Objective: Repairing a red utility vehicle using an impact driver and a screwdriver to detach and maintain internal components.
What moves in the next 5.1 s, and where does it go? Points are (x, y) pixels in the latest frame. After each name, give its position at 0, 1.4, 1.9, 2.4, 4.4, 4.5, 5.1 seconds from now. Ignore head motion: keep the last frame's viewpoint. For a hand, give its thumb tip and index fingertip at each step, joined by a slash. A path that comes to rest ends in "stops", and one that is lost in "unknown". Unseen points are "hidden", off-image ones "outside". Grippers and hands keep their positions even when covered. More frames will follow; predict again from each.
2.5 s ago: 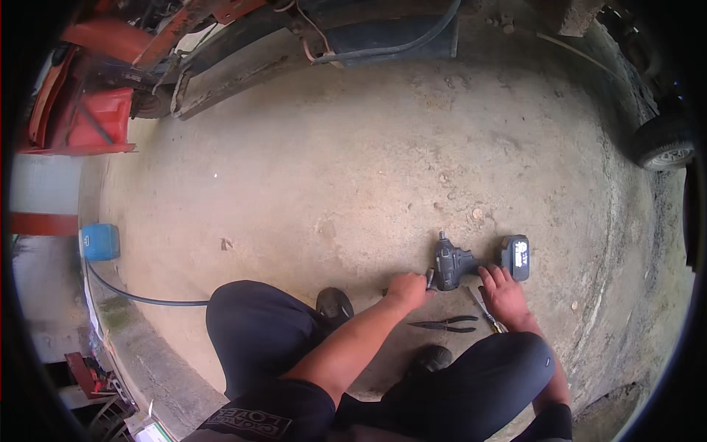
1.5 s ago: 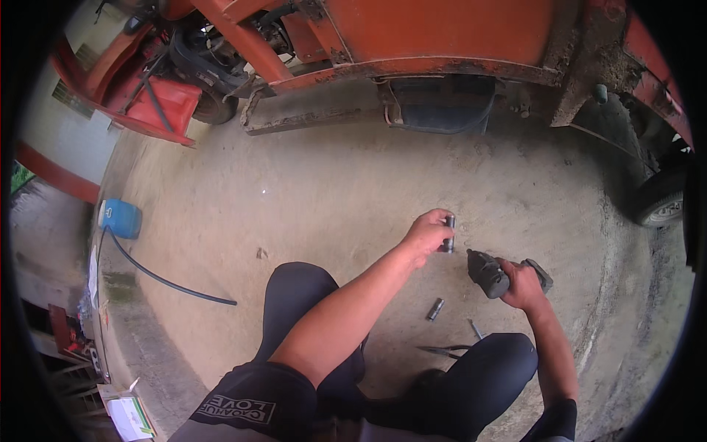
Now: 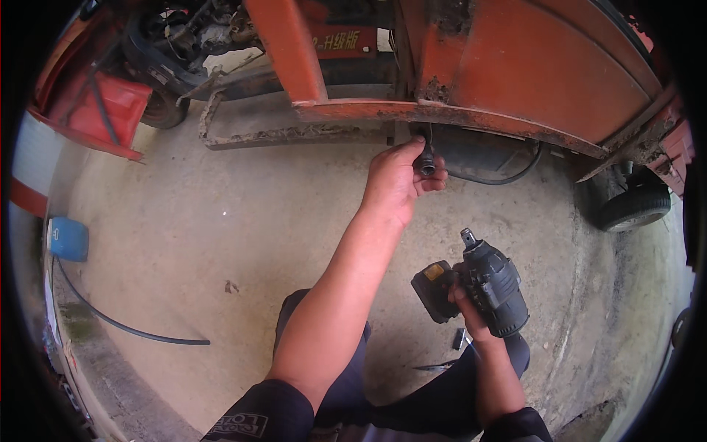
cordless impact driver: (482, 285) (435, 231) (440, 238) (533, 278) (526, 301) stops
long black socket: (425, 158) (426, 151) (427, 160) (492, 232) (446, 290) stops
left hand: (418, 139)/(430, 149) (419, 145)/(432, 146) (417, 136)/(431, 145) (485, 211)/(483, 219) (417, 289)/(414, 273) (410, 285)/(407, 272) (413, 134)/(402, 119)
right hand: (450, 292)/(461, 265) (419, 232)/(427, 218) (421, 239)/(426, 226) (510, 282)/(517, 265) (510, 315)/(519, 300) (509, 318)/(517, 305) (518, 297)/(518, 289)

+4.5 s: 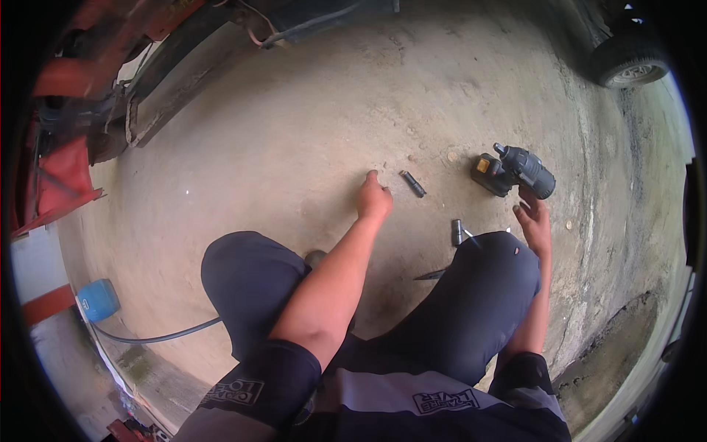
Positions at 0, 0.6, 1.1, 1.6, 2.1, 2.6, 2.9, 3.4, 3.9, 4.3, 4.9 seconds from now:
small metal washer: hidden hidden hidden hidden hidden hidden hidden hidden hidden (417, 127) (404, 174)
left hand: (394, 190)/(387, 177) (274, 27)/(258, 20) (291, 24)/(270, 7) (289, 19)/(273, 0) (283, 21)/(268, 7) (283, 20)/(265, 11) (280, 20)/(262, 12) (284, 22)/(272, 13) (287, 17)/(273, 8) (378, 103)/(376, 98) (273, 26)/(280, 25)
right hand: (519, 208)/(525, 190) (497, 173)/(494, 162) (373, 184)/(369, 176) (378, 194)/(374, 184) (389, 188)/(384, 176) (388, 185)/(384, 175) (385, 182)/(380, 171) (382, 177)/(377, 168) (386, 176)/(381, 168) (393, 126)/(372, 133) (407, 214)/(404, 213)

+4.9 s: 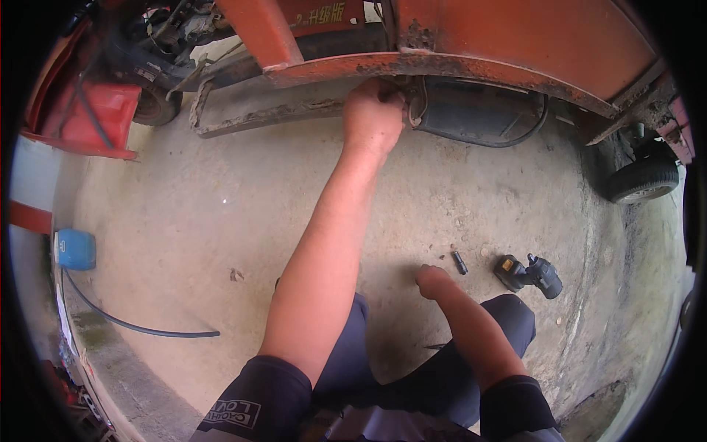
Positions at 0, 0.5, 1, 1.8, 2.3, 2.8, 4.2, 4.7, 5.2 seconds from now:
cordless impact driver: (532, 275) (532, 275) (532, 275) (532, 275) (532, 275) (532, 275) (578, 266) (555, 255) (530, 196)
long black socket: (460, 262) (460, 262) (460, 262) (460, 262) (460, 262) (477, 263) (560, 183) (556, 176) (534, 126)
small metal washer: (435, 251) (416, 281) stops
left hand: (395, 92)/(398, 92) (409, 105)/(417, 94) (413, 104)/(416, 82) (394, 98)/(401, 85) (379, 81)/(377, 64) (430, 203)/(416, 202) (564, 176)/(565, 183) (563, 174)/(562, 183) (529, 131)/(539, 139)
right hand: (423, 284)/(420, 282) (416, 164)/(425, 165) (419, 105)/(426, 101) (547, 205)/(539, 203) (483, 308)/(488, 297) (480, 273)/(485, 263) (557, 266)/(560, 256) (535, 248)/(536, 233) (513, 196)/(524, 182)

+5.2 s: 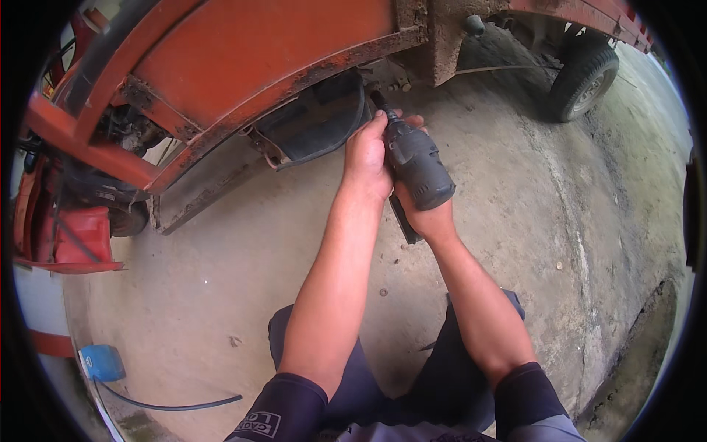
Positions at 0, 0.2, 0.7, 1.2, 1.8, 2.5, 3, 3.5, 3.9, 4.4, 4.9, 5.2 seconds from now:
cordless impact driver: (418, 168) (419, 167) (414, 166) (411, 169) (412, 169) (430, 169) (425, 163) (416, 168) (410, 169) (424, 169) (435, 162) (429, 162)
left hand: (380, 111)/(401, 111) (385, 108)/(401, 112) (377, 105)/(392, 106) (375, 105)/(385, 103) (375, 106)/(386, 102) (386, 105)/(402, 103) (386, 103)/(399, 103) (381, 106)/(389, 96) (379, 108)/(389, 101) (382, 108)/(391, 98) (365, 100)/(382, 78) (366, 98)/(378, 74)
right hand: (397, 178)/(402, 159) (391, 180)/(395, 161) (394, 177)/(394, 159) (395, 184)/(402, 163) (399, 180)/(403, 166) (413, 186)/(415, 166) (406, 178)/(406, 157) (395, 182)/(396, 165) (409, 176)/(415, 158) (404, 178)/(407, 161) (416, 173)/(417, 151) (417, 174)/(420, 145)

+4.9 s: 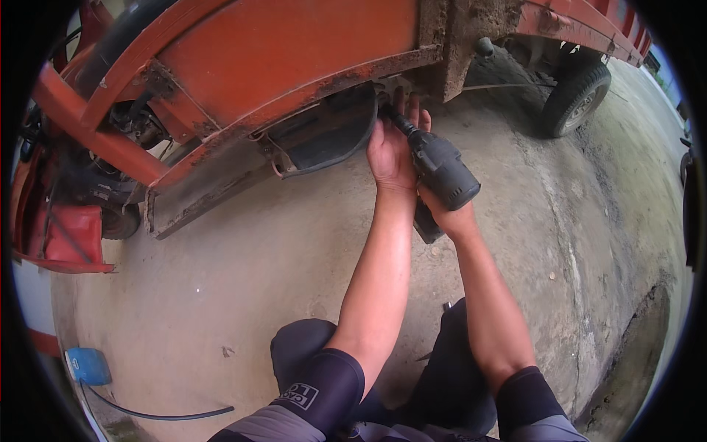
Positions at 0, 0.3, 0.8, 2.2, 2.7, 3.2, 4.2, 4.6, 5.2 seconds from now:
cordless impact driver: (441, 173) (439, 174) (409, 181) (447, 191) (510, 258) (514, 258) (507, 259) stops
long black socket: (392, 114) (395, 114) (386, 115) (407, 121) (505, 211) (518, 210) (509, 211) stops
black rubber battery cover flap: (324, 134) (324, 134) (324, 134) (324, 134) (324, 134) (324, 134) (324, 134) (334, 129) (338, 128)
left hand: (374, 113)/(391, 93) (374, 111)/(386, 88) (374, 112)/(386, 92) (400, 126)/(420, 123) (476, 226)/(477, 229) (322, 179)/(324, 187) (280, 158)/(275, 151) (269, 151)/(276, 152) (265, 148)/(268, 147)
right hand: (419, 185)/(421, 164) (420, 186)/(424, 159) (404, 194)/(409, 174) (427, 200)/(433, 175) (494, 261)/(506, 239) (503, 275)/(511, 262) (301, 153)/(303, 140) (311, 129)/(319, 136) (313, 127)/(323, 136)

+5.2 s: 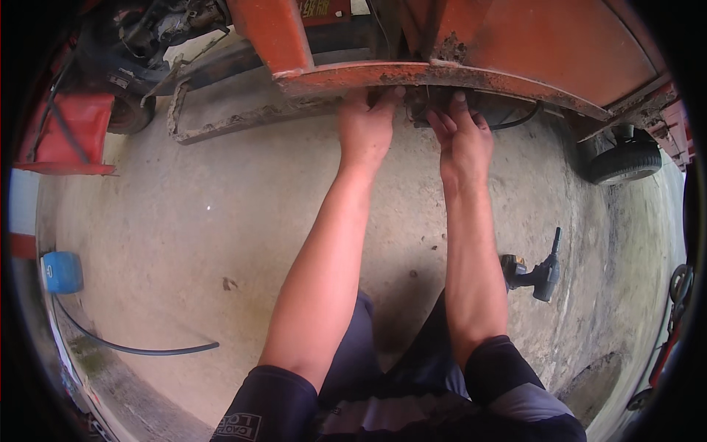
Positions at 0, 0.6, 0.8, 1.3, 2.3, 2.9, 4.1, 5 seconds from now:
black rubber battery cover flap: (492, 110) (495, 109) (498, 106) (473, 96) (473, 96) hidden (462, 102) (485, 109)
black battery cable: (508, 125) (513, 127) (513, 130) (494, 143) (492, 145) (474, 176) (477, 142) (527, 120)
left hand: (396, 86)/(396, 86) (416, 100)/(408, 92) (424, 111)/(415, 106) (419, 120)/(412, 114) (425, 120)/(414, 111) (406, 118)/(401, 124) (428, 116)/(417, 110) (484, 108)/(469, 105)
right hand: (461, 92)/(456, 103) (457, 91)/(449, 93) (462, 94)/(453, 91) (469, 146)/(467, 138) (429, 145)/(428, 128) (480, 161)/(497, 150) (520, 93)/(527, 89) (521, 128)/(514, 127)

